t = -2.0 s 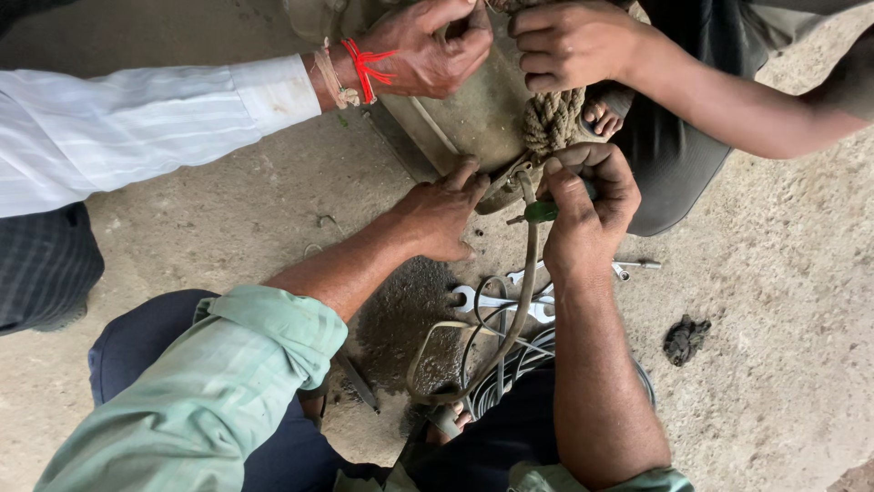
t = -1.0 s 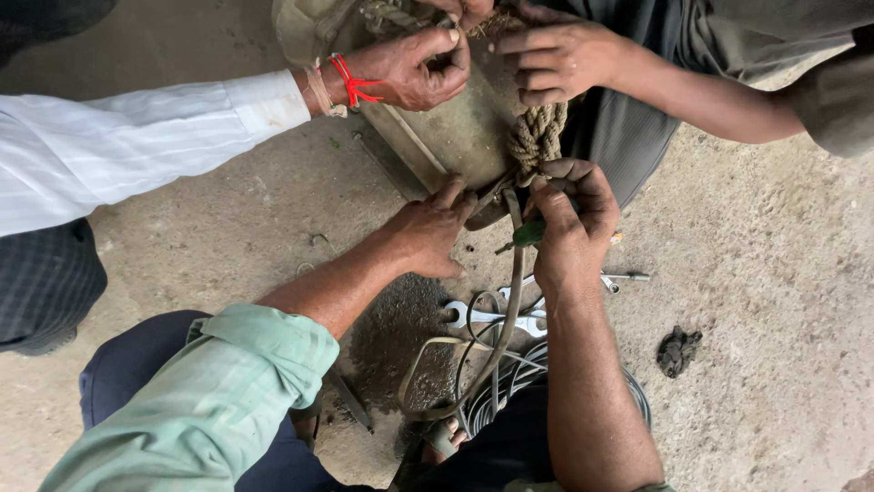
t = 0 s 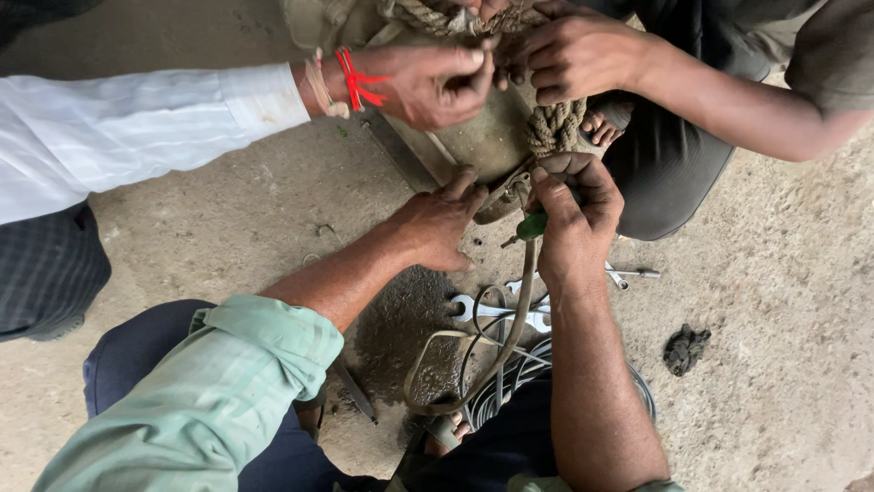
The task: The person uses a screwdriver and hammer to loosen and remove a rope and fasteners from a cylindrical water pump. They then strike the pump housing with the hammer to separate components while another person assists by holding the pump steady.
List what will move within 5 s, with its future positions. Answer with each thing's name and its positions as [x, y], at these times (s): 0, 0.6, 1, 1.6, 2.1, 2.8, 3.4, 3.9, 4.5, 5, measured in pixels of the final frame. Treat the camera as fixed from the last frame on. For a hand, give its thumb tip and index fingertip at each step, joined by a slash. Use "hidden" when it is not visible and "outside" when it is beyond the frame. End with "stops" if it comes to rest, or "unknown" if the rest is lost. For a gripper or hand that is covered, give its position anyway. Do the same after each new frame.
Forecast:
green-handled screwdriver: [530, 227] [526, 231] [530, 231] [565, 215] [554, 213] [573, 211] [613, 198] [591, 216] [555, 234] [532, 267]
flat beige pump cable: [509, 342] [509, 342] [509, 342] [509, 342] [509, 342] [509, 342] [509, 342] [421, 250] [420, 250] [432, 260]
left hand: [465, 270]/[476, 184] [460, 269]/[475, 185] [460, 270]/[474, 186] [457, 273]/[472, 191] [461, 277]/[473, 194] [469, 272]/[481, 189] [530, 265]/[508, 186] [497, 143]/[483, 162] [500, 155]/[480, 174] [519, 177]/[498, 172]
right hand: [541, 174]/[544, 169] [533, 180]/[537, 177] [542, 181]/[545, 180] [626, 200]/[632, 204] [606, 190]/[608, 192] [604, 204]/[608, 203] [654, 212]/[656, 216] [625, 223]/[626, 223] [576, 246]/[580, 234] [530, 301]/[538, 256]

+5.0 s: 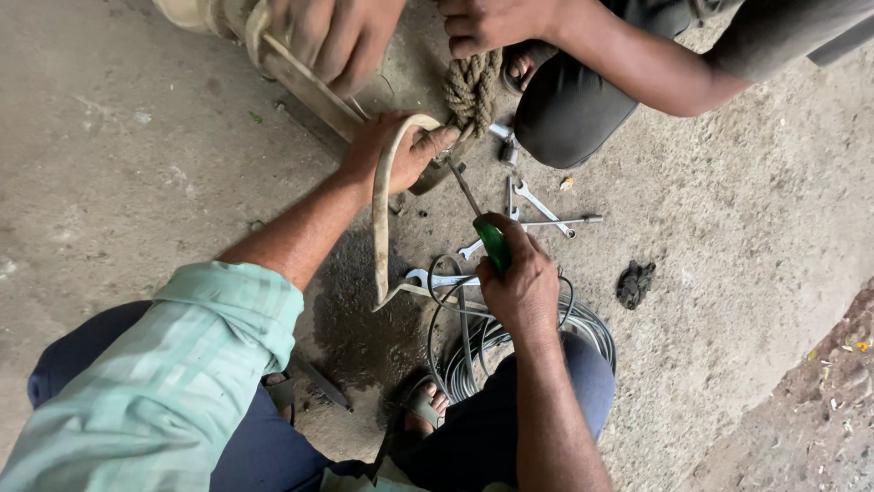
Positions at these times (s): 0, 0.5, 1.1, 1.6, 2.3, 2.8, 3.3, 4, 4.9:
green-handled screwdriver: [485, 228] [488, 229] [480, 230] [488, 227] [487, 221] [494, 217] [507, 215] [503, 203] [496, 201]
flat beige pump cable: [381, 239] [379, 244] [368, 247] [375, 248] [386, 256] [369, 246] [387, 257] [400, 265] [386, 262]
left hand: [456, 133]/[435, 132] [461, 136]/[440, 136] [444, 145]/[436, 152] [447, 149]/[435, 158] [455, 168]/[448, 160] [445, 147]/[441, 161] [456, 166]/[445, 168] [433, 217]/[428, 144] [446, 163]/[436, 174]
right hand: [488, 264]/[489, 215] [481, 246]/[497, 212] [474, 243]/[488, 229] [479, 232]/[498, 211] [488, 226]/[497, 228] [481, 225]/[490, 227] [497, 228]/[508, 226] [499, 202]/[502, 183] [494, 190]/[493, 178]

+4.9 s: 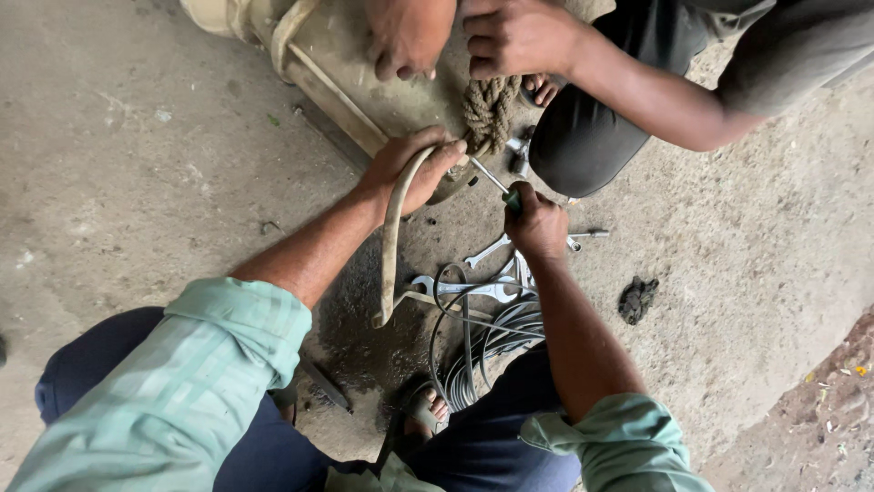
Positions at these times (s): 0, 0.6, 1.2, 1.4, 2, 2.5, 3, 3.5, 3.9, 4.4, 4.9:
green-handled screwdriver: [509, 197] [497, 208] [493, 198] [489, 198] [488, 206] [491, 193] [481, 195] [482, 205] [466, 212] [482, 216] [460, 191]
flat beige pump cable: [389, 253] [392, 259] [393, 261] [401, 263] [405, 261] [435, 262] [407, 254] [413, 261] [388, 257] [364, 264] [354, 261]
left hand: [459, 150]/[448, 163] [460, 156]/[452, 173] [460, 165]/[453, 174] [454, 168]/[445, 180] [449, 156]/[442, 167] [461, 159]/[452, 168] [442, 147]/[434, 161] [444, 152]/[440, 162] [423, 154]/[420, 169] [417, 158]/[418, 175] [418, 160]/[419, 161]
right hand: [508, 184]/[508, 172] [486, 206]/[493, 192] [474, 213]/[480, 192] [474, 214]/[482, 192] [492, 185]/[472, 214] [480, 177]/[487, 226] [479, 189]/[476, 211] [483, 190]/[466, 212] [442, 205]/[462, 199] [481, 229]/[489, 204] [472, 218]/[473, 185]

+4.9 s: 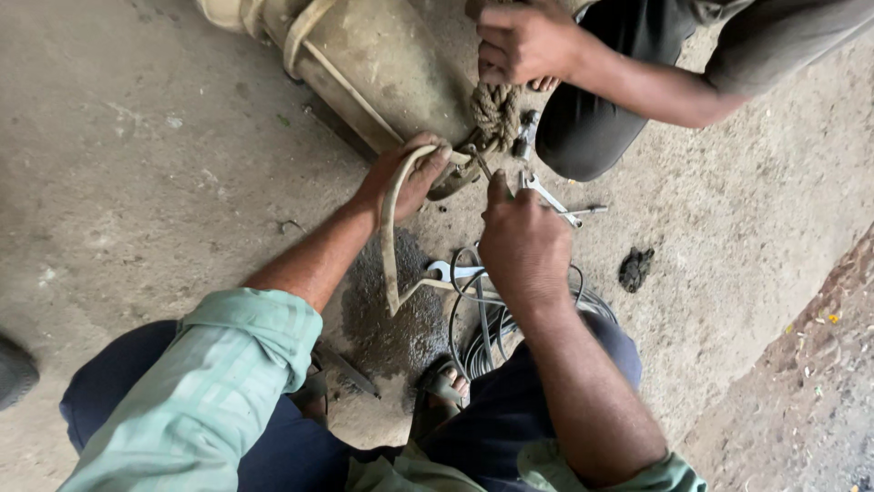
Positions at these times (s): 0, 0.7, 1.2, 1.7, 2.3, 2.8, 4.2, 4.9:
green-handled screwdriver: [489, 176] [505, 193] [491, 190] [486, 185] [507, 205] [502, 190] [480, 220] [473, 223]
flat beige pump cable: [388, 250] [413, 259] [405, 244] [394, 262] [391, 260] [396, 249] stops
left hand: [446, 149]/[442, 151] [447, 160]/[434, 154] [425, 131]/[410, 125] [435, 159]/[418, 161] [440, 160]/[423, 160] [437, 139]/[425, 140] [448, 134]/[438, 138] [446, 137]/[436, 145]
right hand: [503, 201]/[501, 170] [504, 207]/[506, 179] [487, 207]/[490, 179] [490, 204]/[493, 179] [519, 220]/[507, 196] [511, 205]/[508, 189] [484, 222]/[488, 200] [470, 224]/[480, 201]

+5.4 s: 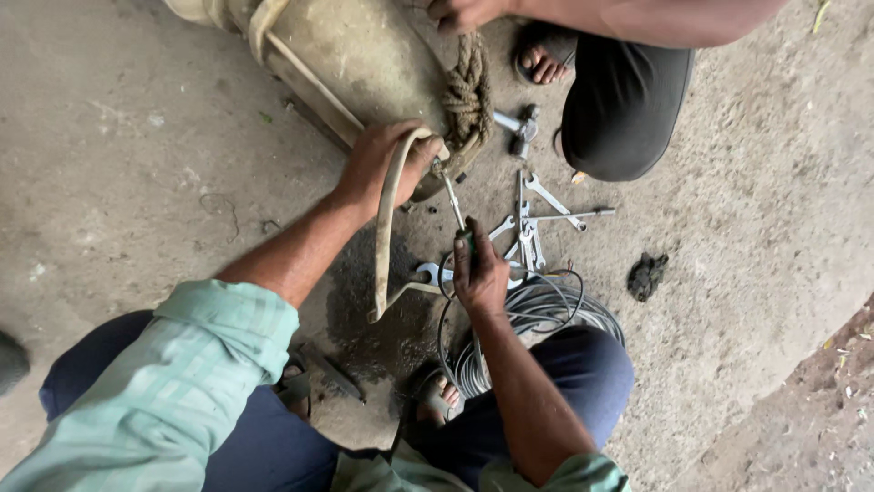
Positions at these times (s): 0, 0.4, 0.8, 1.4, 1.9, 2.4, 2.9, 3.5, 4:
green-handled screwdriver: [464, 235] [485, 231] [490, 222] [468, 227] [462, 225] [491, 216] [516, 212] [524, 186] hidden
flat beige pump cable: [382, 250] [394, 238] [385, 235] [388, 237] [377, 233] [401, 241] [387, 245] [401, 251] [406, 265]
left hand: [439, 144]/[429, 152] [442, 131]/[432, 136] [440, 129]/[431, 132] [443, 128]/[436, 132] [442, 139]/[435, 141] [456, 166]/[444, 139] [453, 159]/[438, 140] [449, 160]/[434, 142] [457, 156]/[441, 151]
right hand: [459, 234]/[471, 211] [478, 235]/[489, 214] [481, 226]/[489, 195] [463, 230]/[473, 204] [453, 224]/[462, 203] [481, 218]/[485, 208] [507, 219]/[518, 214] [513, 193]/[528, 196] [424, 207]/[446, 175]

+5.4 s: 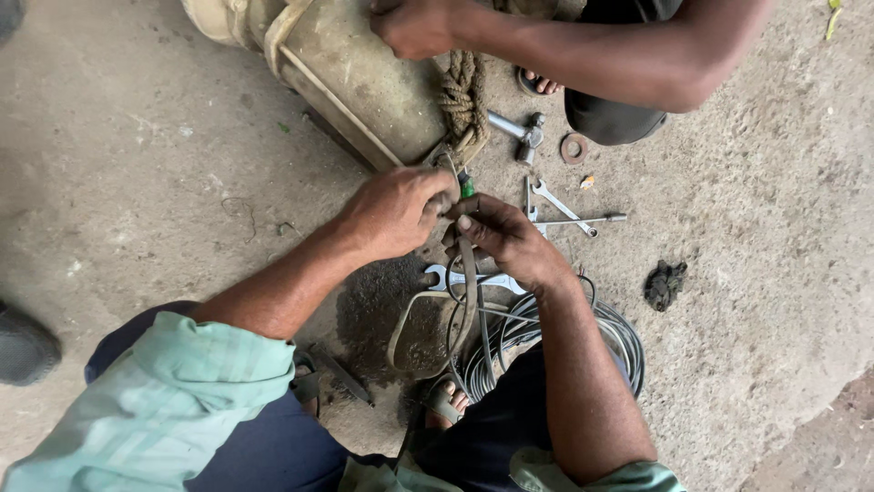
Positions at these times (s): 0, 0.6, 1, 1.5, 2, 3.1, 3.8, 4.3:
flat beige pump cable: [470, 273] [461, 318] [470, 272] [463, 238] [472, 237] [445, 257] [418, 241] [373, 217]
left hand: [429, 206]/[445, 198] [492, 274]/[461, 257] [506, 204]/[457, 222] [485, 131]/[449, 170] [480, 126]/[443, 160] [478, 187]/[456, 181] [456, 176]/[433, 163] [482, 298]/[474, 252]
right hand: [458, 224]/[446, 222] [462, 308]/[449, 300] [455, 329]/[460, 302] [456, 313]/[457, 295] [471, 295]/[492, 289] [447, 289]/[446, 283] [430, 281]/[426, 276] [440, 315]/[440, 306]

